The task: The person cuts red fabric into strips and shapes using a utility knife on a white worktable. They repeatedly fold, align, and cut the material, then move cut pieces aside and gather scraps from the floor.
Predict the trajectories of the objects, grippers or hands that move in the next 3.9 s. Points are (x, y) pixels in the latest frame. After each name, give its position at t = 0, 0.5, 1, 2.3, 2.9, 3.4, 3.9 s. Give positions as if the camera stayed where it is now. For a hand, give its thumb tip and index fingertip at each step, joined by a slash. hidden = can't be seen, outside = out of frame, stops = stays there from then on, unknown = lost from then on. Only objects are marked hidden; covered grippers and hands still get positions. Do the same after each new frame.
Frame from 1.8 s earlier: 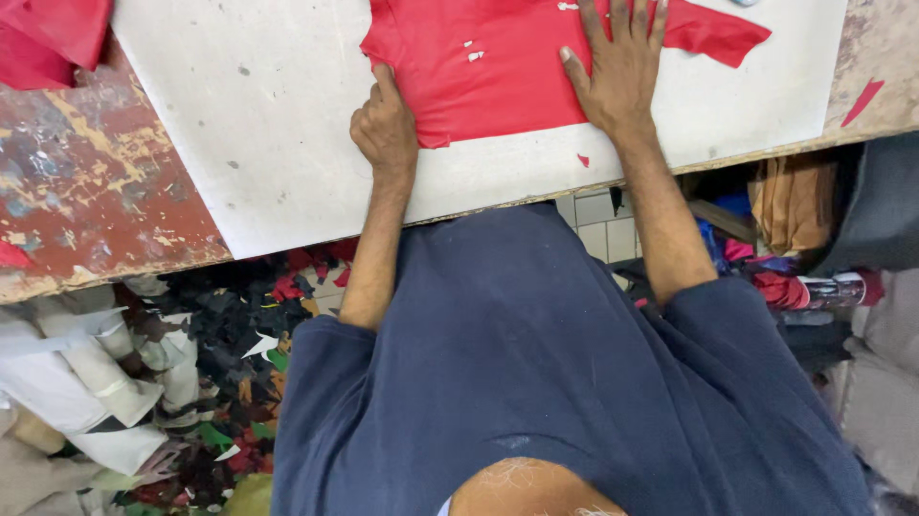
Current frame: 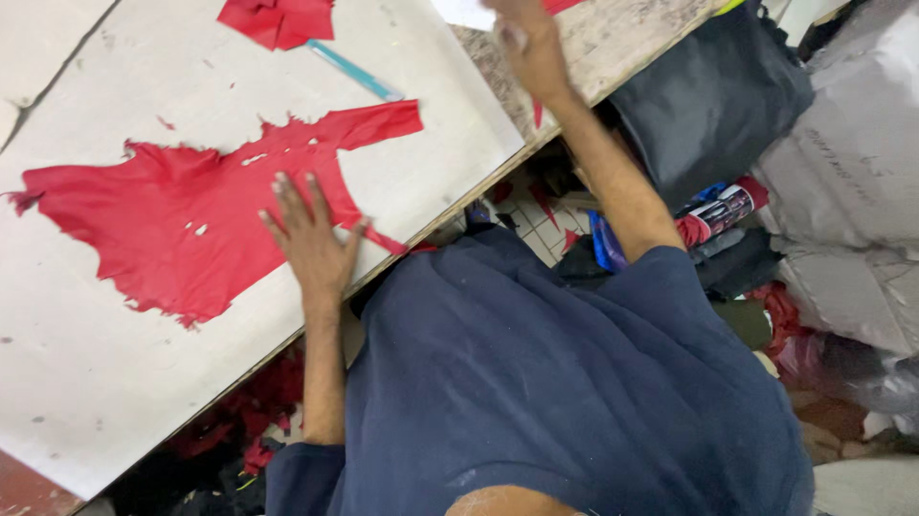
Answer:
rectangular red fabric panel: outside outside hidden (277, 228) (272, 231) (277, 227) (270, 234)
left hand: (364, 216)/(301, 176) (479, 193)/(465, 158) (503, 154)/(496, 119) (224, 281)/(204, 286) (215, 290)/(198, 290) (214, 288)/(199, 287) (207, 293)/(169, 283)

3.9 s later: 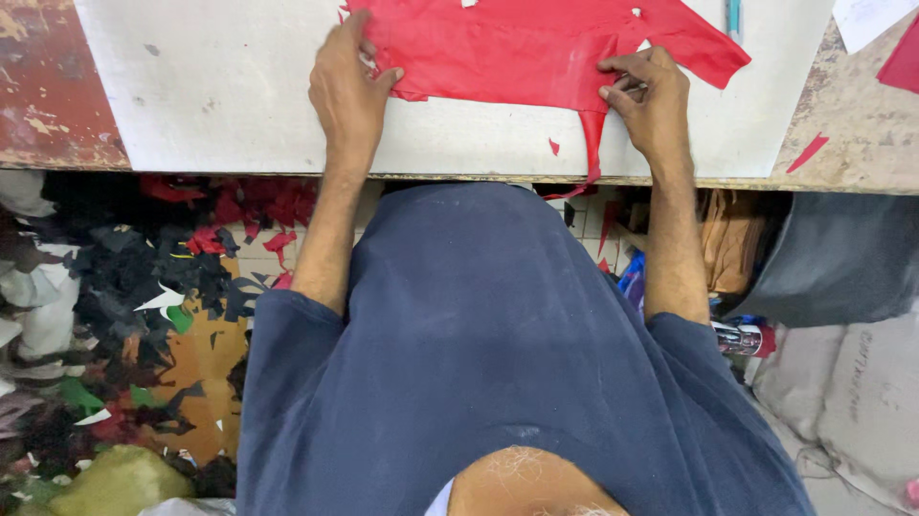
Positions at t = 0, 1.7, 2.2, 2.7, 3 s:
light blue utility knife: (734, 17) (613, 102) (661, 103) (710, 82) (647, 82)
thin red fabric tail: (593, 151) (593, 151) (593, 151) (590, 196) hidden
right hand: (601, 94)/(603, 64) (634, 98)/(611, 88) (677, 102)/(644, 86) (694, 85)/(677, 73) (672, 59)/(653, 64)

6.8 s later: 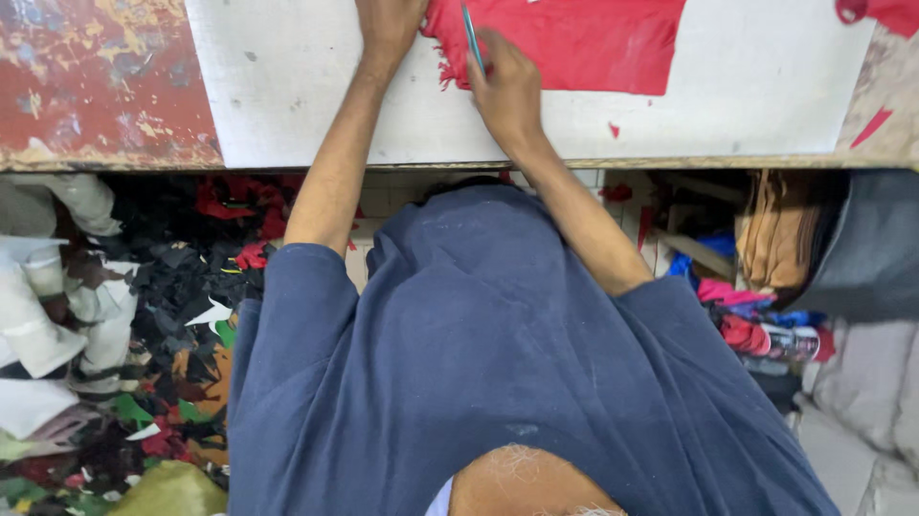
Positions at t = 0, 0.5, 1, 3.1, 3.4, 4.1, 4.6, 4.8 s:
ragged red fabric sheet: (538, 14) (538, 14) (538, 14) outside outside stops
light blue utility knife: (472, 40) (466, 50) (531, 86) (828, 57) stops
rectangular red fabric panel: (582, 54) (582, 54) (582, 54) (582, 54) (583, 42) (669, 89) (672, 84) (686, 102)
right hand: (469, 50)/(480, 27) (463, 69)/(468, 50) (548, 101)/(530, 81) outside (651, 43)/(666, 43) (753, 110)/(756, 94) (746, 110)/(750, 89) (776, 153)/(772, 131)

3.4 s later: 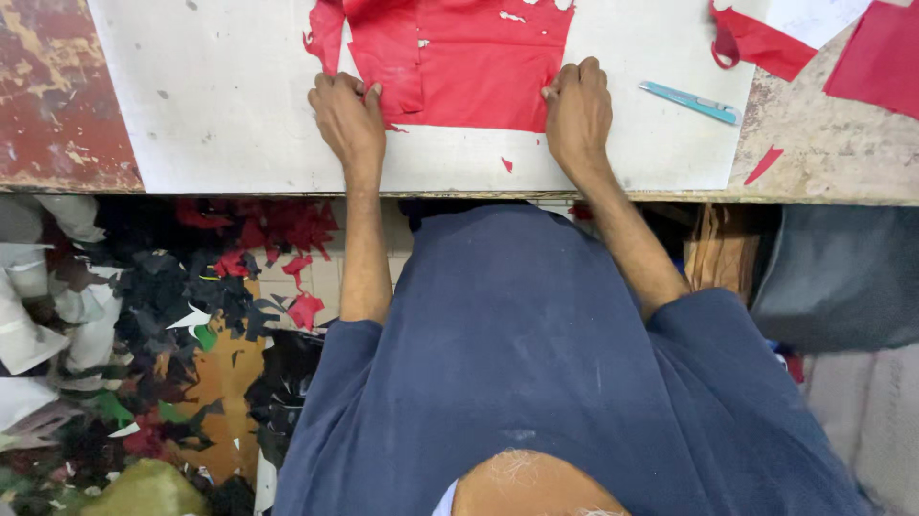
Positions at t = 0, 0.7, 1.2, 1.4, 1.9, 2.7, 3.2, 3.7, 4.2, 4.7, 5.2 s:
ragged red fabric sheet: (431, 22) (431, 22) (431, 22) (431, 22) (431, 22) (431, 22) (431, 22) outside (416, 9) (416, 9) (426, 34)
rectangular red fabric panel: (467, 86) (551, 129) (548, 126) (552, 145) (824, 150) (881, 84) stops
notched red fabric strip: (385, 60) (385, 60) (385, 60) (385, 60) (385, 60) (385, 60) (385, 60) (424, 45) (486, 96) (528, 98) hidden
left hand: (376, 91)/(358, 94) (488, 145)/(488, 115) (503, 121)/(520, 61) (527, 153)/(559, 98) (759, 98)/(763, 88) (845, 9)/outside (595, 47)/(593, 38) (435, 106)/(429, 87) (445, 110)/(444, 88) (448, 69)/(435, 61) unknown
right hand: (548, 84)/(560, 84) (645, 148)/(645, 133) (626, 151)/(624, 132) (635, 195)/(624, 176) unknown

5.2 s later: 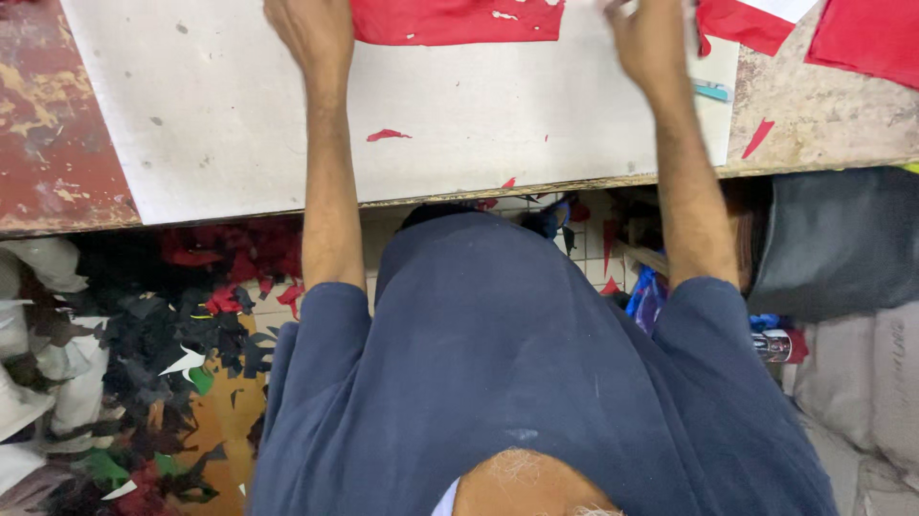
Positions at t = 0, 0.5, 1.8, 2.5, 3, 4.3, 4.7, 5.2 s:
ragged red fabric sheet: (418, 38) (426, 61) (430, 82) (422, 81) (431, 86) stops
light blue utility knife: (707, 89) (707, 89) (707, 89) (685, 89) (668, 88) (564, 95) (628, 109) (394, 125)

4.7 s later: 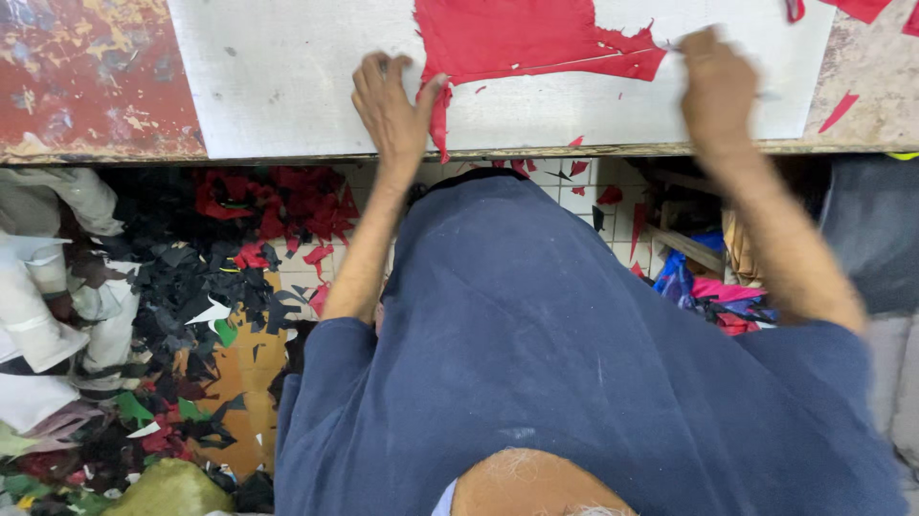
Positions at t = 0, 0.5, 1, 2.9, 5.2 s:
light blue utility knife: (711, 69) (471, 68) (476, 78) (600, 80) (850, 65)
short red fabric strip: hidden hidden hidden (512, 62) (747, 160)
jagged red edge trimming: hidden (443, 113) (447, 116) (442, 132) (580, 141)
left hand: (440, 76)/(410, 59) (426, 91)/(419, 99) (429, 93)/(422, 101) outside (589, 104)/(574, 129)
right hand: (702, 70)/(687, 63) (465, 77)/(451, 69) (491, 85)/(480, 75) (606, 111)/(608, 76) (798, 105)/(771, 92)

